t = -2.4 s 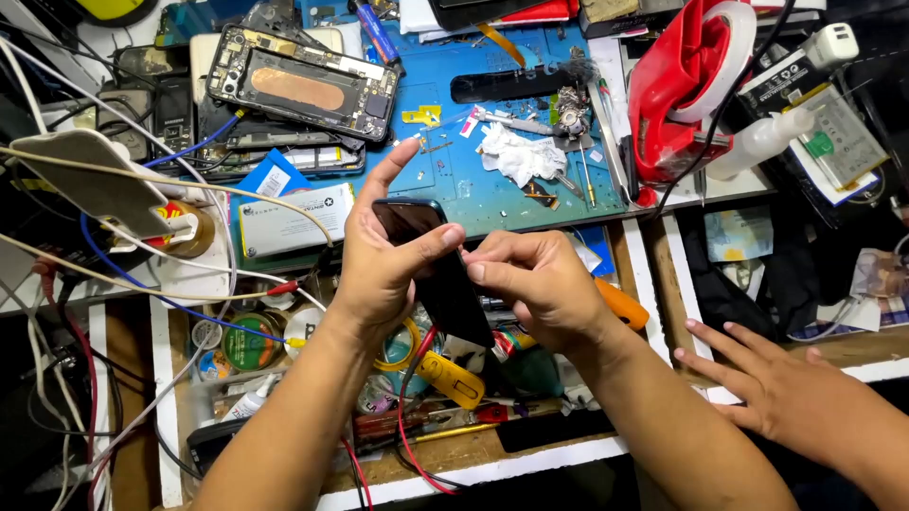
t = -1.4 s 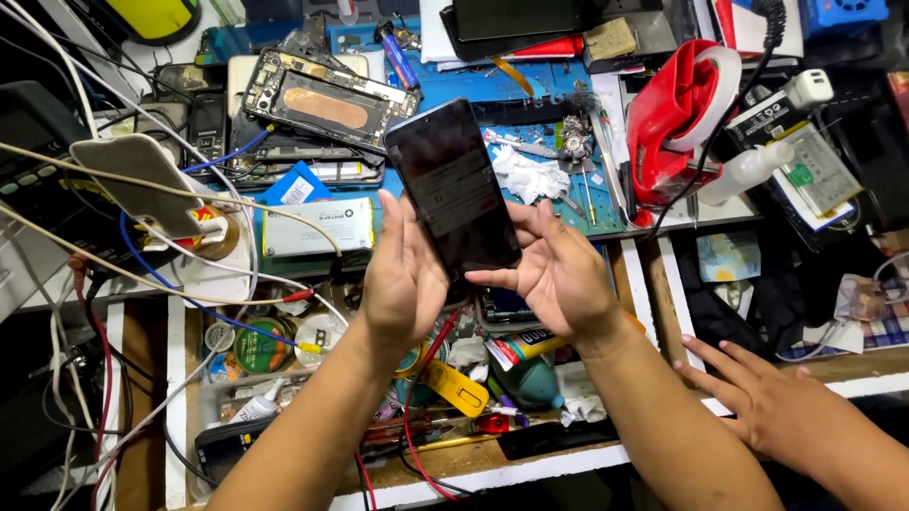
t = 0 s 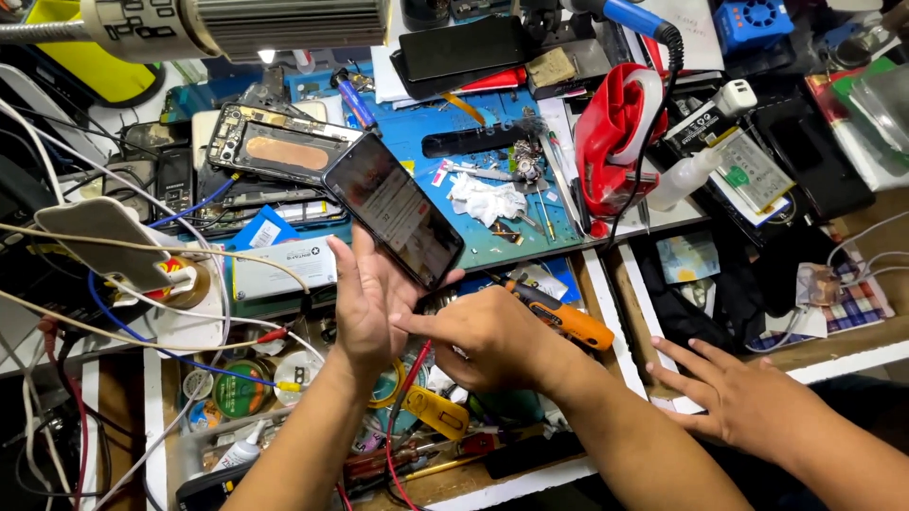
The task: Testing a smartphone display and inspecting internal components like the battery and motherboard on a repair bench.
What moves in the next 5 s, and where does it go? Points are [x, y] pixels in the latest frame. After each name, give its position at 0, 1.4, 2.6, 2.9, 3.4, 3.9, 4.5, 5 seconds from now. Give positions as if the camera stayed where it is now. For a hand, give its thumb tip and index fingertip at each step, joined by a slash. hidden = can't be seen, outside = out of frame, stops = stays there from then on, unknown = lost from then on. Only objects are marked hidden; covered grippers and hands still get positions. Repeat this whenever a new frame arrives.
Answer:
left hand: [330, 246]/[380, 190] [326, 250]/[382, 191] [443, 277]/[381, 194] [444, 275]/[385, 195] [433, 273]/[385, 201] [400, 250]/[381, 195] [372, 245]/[373, 194] [375, 244]/[371, 193]
right hand: [435, 333]/[396, 322] [437, 346]/[395, 343] [430, 307]/[442, 234] [432, 306]/[444, 231] [433, 336]/[417, 306] [427, 344]/[420, 331] [422, 349]/[411, 338] [416, 356]/[409, 346]

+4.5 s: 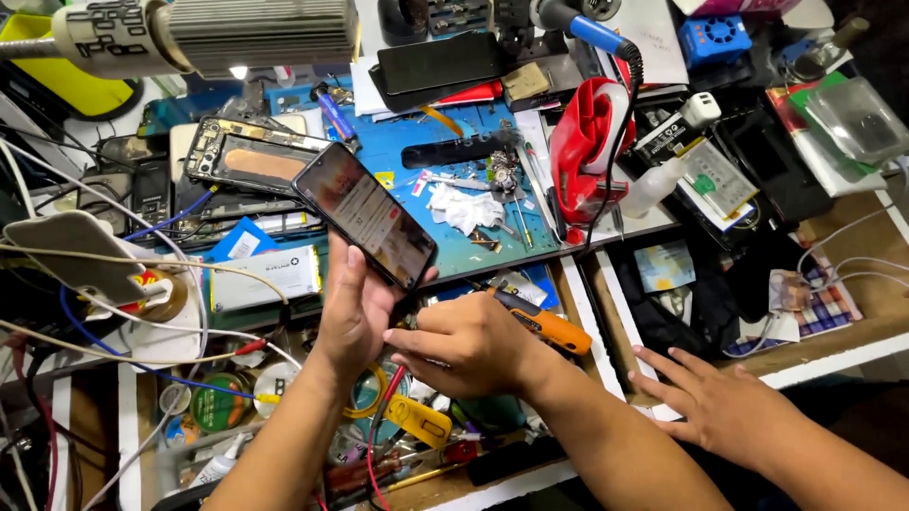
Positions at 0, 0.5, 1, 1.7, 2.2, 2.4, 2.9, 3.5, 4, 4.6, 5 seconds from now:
black smartphone: [365, 217] [365, 217] [367, 216] [411, 234] [385, 223] [382, 224] [375, 225] [381, 227] [378, 228] [381, 221] [380, 216]
left hand: [349, 252]/[351, 201] [352, 250]/[350, 201] [349, 248]/[350, 198] [362, 262]/[386, 205] [339, 258]/[362, 200] [337, 253]/[365, 200] [331, 253]/[361, 208] [336, 246]/[362, 202] [329, 245]/[364, 207] [329, 244]/[362, 199] [292, 247]/[357, 188]
right hand: [400, 353]/[388, 342] [393, 360]/[387, 350] [392, 359]/[388, 350] [441, 280]/[439, 206] [428, 281]/[438, 217] [428, 273]/[431, 236] [430, 276]/[424, 263] [420, 276]/[416, 269] [422, 280]/[421, 265] [447, 264]/[440, 258] [417, 211]/[406, 198]

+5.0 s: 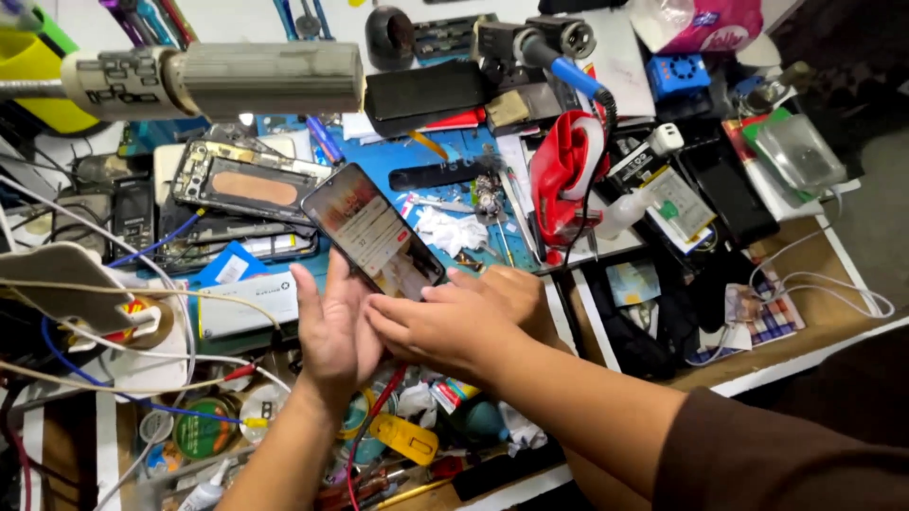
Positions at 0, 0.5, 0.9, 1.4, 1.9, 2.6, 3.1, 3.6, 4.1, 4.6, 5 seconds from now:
black smartphone: [374, 234] [439, 206] hidden hidden hidden hidden hidden hidden hidden hidden hidden
left hand: [291, 269]/[352, 207] [342, 256]/[400, 196] unknown
right hand: [414, 233]/[404, 221] [470, 210]/[438, 185] [504, 254]/[507, 216] [518, 256]/[510, 225] [495, 250]/[496, 227] [369, 283]/[356, 281] [383, 208]/[390, 204] [393, 205]/[394, 203] [388, 208]/[391, 206] [449, 267]/[472, 271] [461, 291]/[480, 300]

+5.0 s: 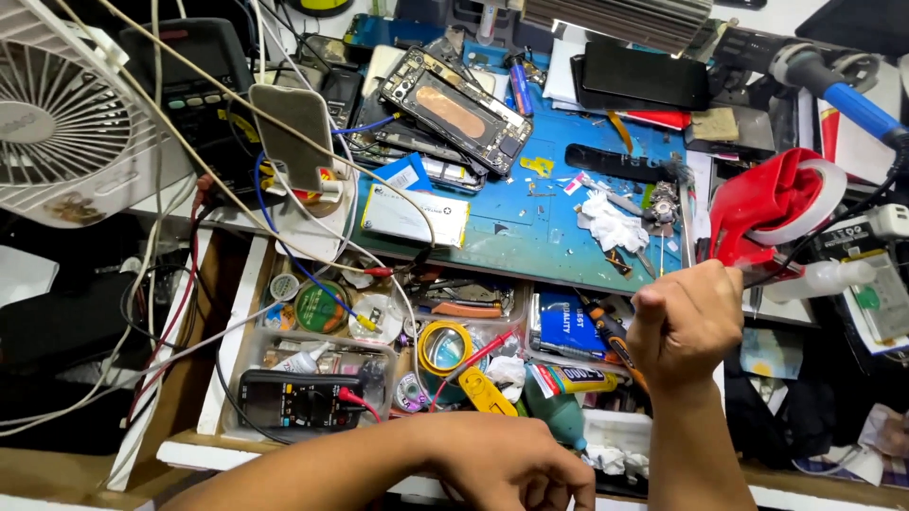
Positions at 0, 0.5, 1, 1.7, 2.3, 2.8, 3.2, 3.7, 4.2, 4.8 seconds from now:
left hand: outside [369, 262]/[353, 277] [391, 267]/[372, 278] [405, 275]/[388, 288] [410, 283]/[394, 296] [412, 285]/[397, 299] [413, 286]/[400, 302] [418, 290]/[402, 304] stops
right hand: [652, 294]/[645, 312] [617, 293]/[619, 314] [586, 293]/[595, 310] [563, 297]/[578, 308] [566, 291]/[582, 299] [567, 302]/[583, 307] [572, 313]/[579, 318] [566, 312]/[569, 314] [563, 309]/[563, 305] [558, 304]/[563, 301]

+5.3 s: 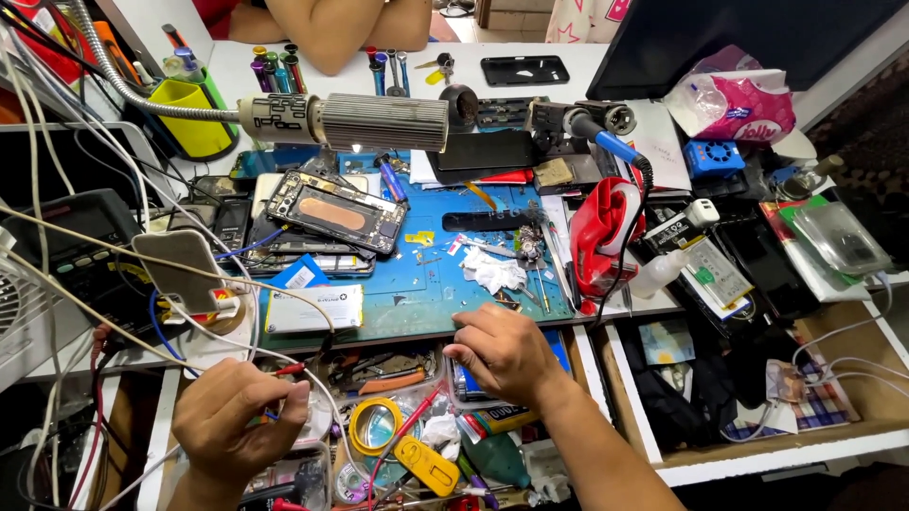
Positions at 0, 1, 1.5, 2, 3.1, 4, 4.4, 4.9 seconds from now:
black smartphone: hidden hidden hidden hidden [639, 428] [521, 341] [429, 296] [443, 312]
left hand: [305, 381]/[294, 396] [307, 382]/[297, 394] [307, 382]/[297, 394] [310, 384]/[301, 397] [413, 435]/[396, 444] [466, 324]/[473, 315] [406, 288]/[379, 261] [471, 347]/[412, 259]
right hand: [445, 350]/[459, 345] [444, 352]/[457, 348] [444, 352]/[458, 348] [444, 350]/[460, 349] [442, 350]/[465, 349] [636, 415]/[621, 402] [476, 310]/[471, 298] [480, 313]/[462, 301]

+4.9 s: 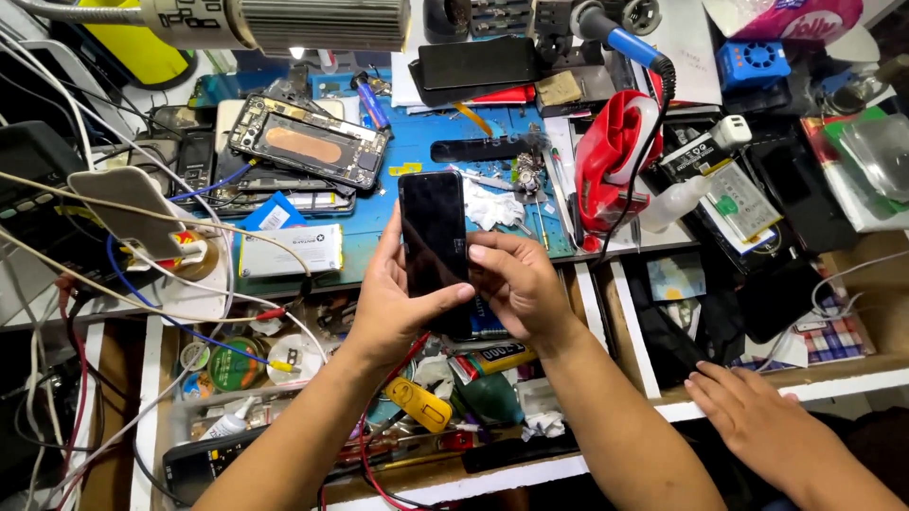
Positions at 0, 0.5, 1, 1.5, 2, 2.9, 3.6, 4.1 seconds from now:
black smartphone: [435, 253] [439, 258] [441, 258] [437, 254] [436, 248] [428, 253] [432, 261] [418, 269]
left hand: [466, 290]/[401, 194] [464, 295]/[410, 202] [470, 297]/[410, 197] [472, 287]/[395, 189] [469, 297]/[388, 189] [459, 292]/[401, 195] [457, 292]/[415, 215] [440, 254]/[418, 230]
right hand: [478, 253]/[458, 240] [479, 253]/[468, 250] [479, 252]/[471, 250] [481, 247]/[472, 247] [483, 246]/[475, 233] [468, 247]/[466, 246] [458, 256]/[456, 253] [436, 275]/[438, 271]

